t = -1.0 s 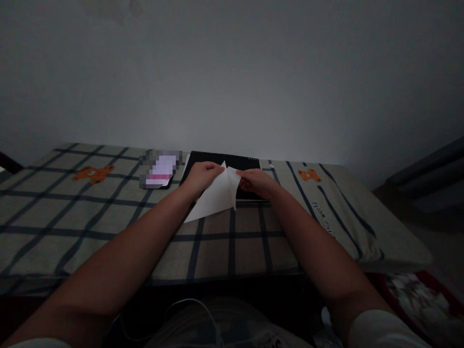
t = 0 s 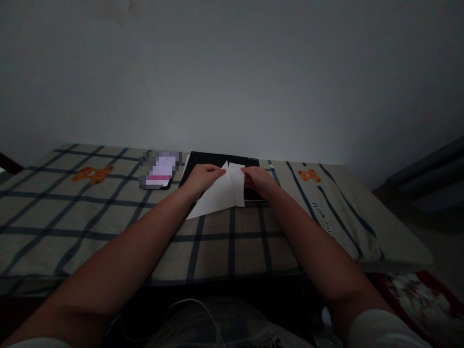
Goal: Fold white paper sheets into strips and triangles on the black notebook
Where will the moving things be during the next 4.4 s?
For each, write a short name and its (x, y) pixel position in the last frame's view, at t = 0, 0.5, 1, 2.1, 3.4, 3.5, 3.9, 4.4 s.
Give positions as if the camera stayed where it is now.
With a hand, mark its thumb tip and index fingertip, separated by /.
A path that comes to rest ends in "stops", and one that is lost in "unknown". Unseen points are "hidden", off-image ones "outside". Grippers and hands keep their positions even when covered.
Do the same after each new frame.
white paper sheet with diagonal fold: (218, 195) (217, 193) (216, 193) (218, 191) (227, 192) stops
left hand: (227, 171)/(224, 173) (225, 169)/(222, 170) (225, 169)/(222, 171) (226, 169)/(223, 174) (230, 186)/(233, 176) stops

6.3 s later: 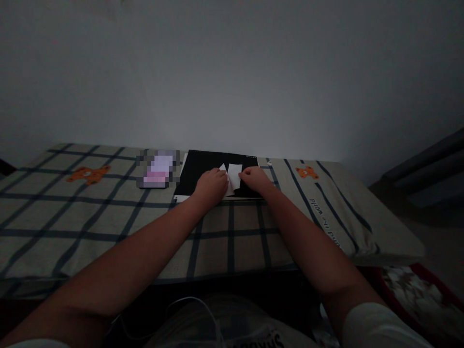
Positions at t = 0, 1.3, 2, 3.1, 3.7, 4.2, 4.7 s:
white paper sheet with diagonal fold: (225, 181) (223, 178) (222, 177) (221, 176) (220, 174) stops

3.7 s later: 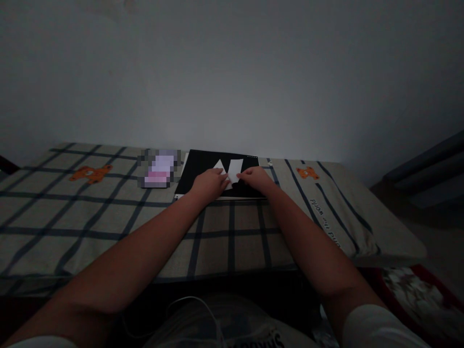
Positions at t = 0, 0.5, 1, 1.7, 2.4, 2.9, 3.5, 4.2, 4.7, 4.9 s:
white paper sheet with diagonal fold: (220, 174) (220, 174) (219, 172) (218, 169) (220, 169) (219, 170) (214, 168) stops
white paper strip: (235, 171) (235, 172) (235, 170) (232, 168) (236, 170) (239, 171) (243, 172) (246, 168) (263, 172) (263, 172)
right hand: (238, 176)/(241, 183) (241, 178)/(242, 183) (241, 176)/(242, 181) (240, 173)/(241, 178) (242, 175)/(243, 180) (242, 177)/(244, 181) (247, 178)/(248, 181) (243, 179)/(239, 179) (263, 169)/(257, 165) (266, 167)/(259, 164)

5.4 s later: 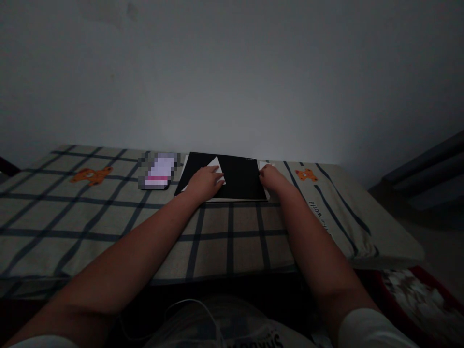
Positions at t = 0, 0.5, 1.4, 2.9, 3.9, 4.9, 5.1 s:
white paper sheet with diagonal fold: (214, 169) (215, 169) (225, 174) (220, 157) (221, 163) stops
left hand: (223, 181)/(224, 177) (225, 181)/(222, 175) (231, 182)/(231, 179) (209, 159)/(211, 157) (225, 171)/(222, 170) (225, 173)/(221, 176) (226, 174)/(221, 177)
right hand: (260, 176)/(259, 177) (263, 175)/(258, 173) (233, 182)/(231, 181) (241, 162)/(236, 165) (235, 171)/(237, 171) (240, 172)/(240, 173) (240, 172)/(241, 174)

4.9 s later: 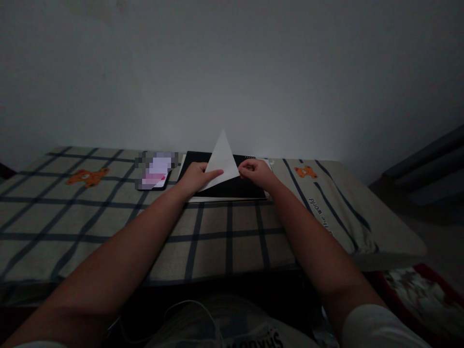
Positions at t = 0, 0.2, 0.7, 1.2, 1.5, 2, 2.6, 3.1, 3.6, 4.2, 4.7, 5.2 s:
white paper sheet with diagonal fold: (222, 162) (222, 162) (222, 161) (224, 163) (218, 158) (220, 160) (223, 162) (226, 163) (217, 157) (219, 158) (219, 159) (211, 154)
left hand: (224, 172)/(219, 175) (224, 173)/(219, 176) (224, 173)/(220, 176) (225, 174)/(221, 176) (221, 169)/(217, 168) (222, 170)/(219, 170) (223, 172)/(219, 176) (225, 173)/(218, 178) (219, 168)/(215, 171) (220, 169)/(217, 169) (220, 170)/(217, 170) (215, 164)/(211, 165)
right hand: (239, 170)/(239, 172) (239, 171)/(240, 172) (239, 170)/(239, 172) (240, 173)/(240, 174) (243, 165)/(243, 168) (238, 168)/(238, 170) (239, 172)/(239, 173) (240, 171)/(240, 173) (257, 159)/(256, 161) (252, 157)/(251, 162) (267, 161)/(266, 164) (266, 165)/(266, 167)

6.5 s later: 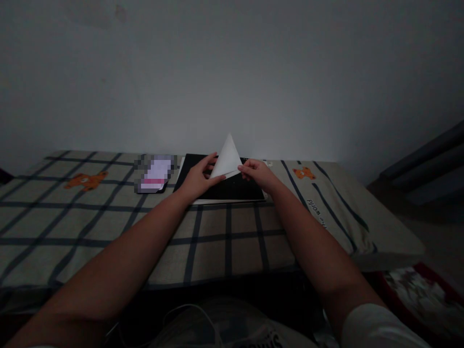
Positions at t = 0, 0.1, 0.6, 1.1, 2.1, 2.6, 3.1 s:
white paper sheet with diagonal fold: (227, 161) (229, 160) (218, 159) (213, 160) (215, 160) stops
left hand: (224, 178)/(218, 155) (220, 170)/(217, 159) (206, 160)/(208, 163) stops
right hand: (238, 167)/(244, 172) (239, 165)/(245, 171) (238, 170)/(243, 175) (233, 197)/(240, 189) (243, 177)/(247, 180) (269, 166)/(269, 167) (267, 168)/(267, 169)

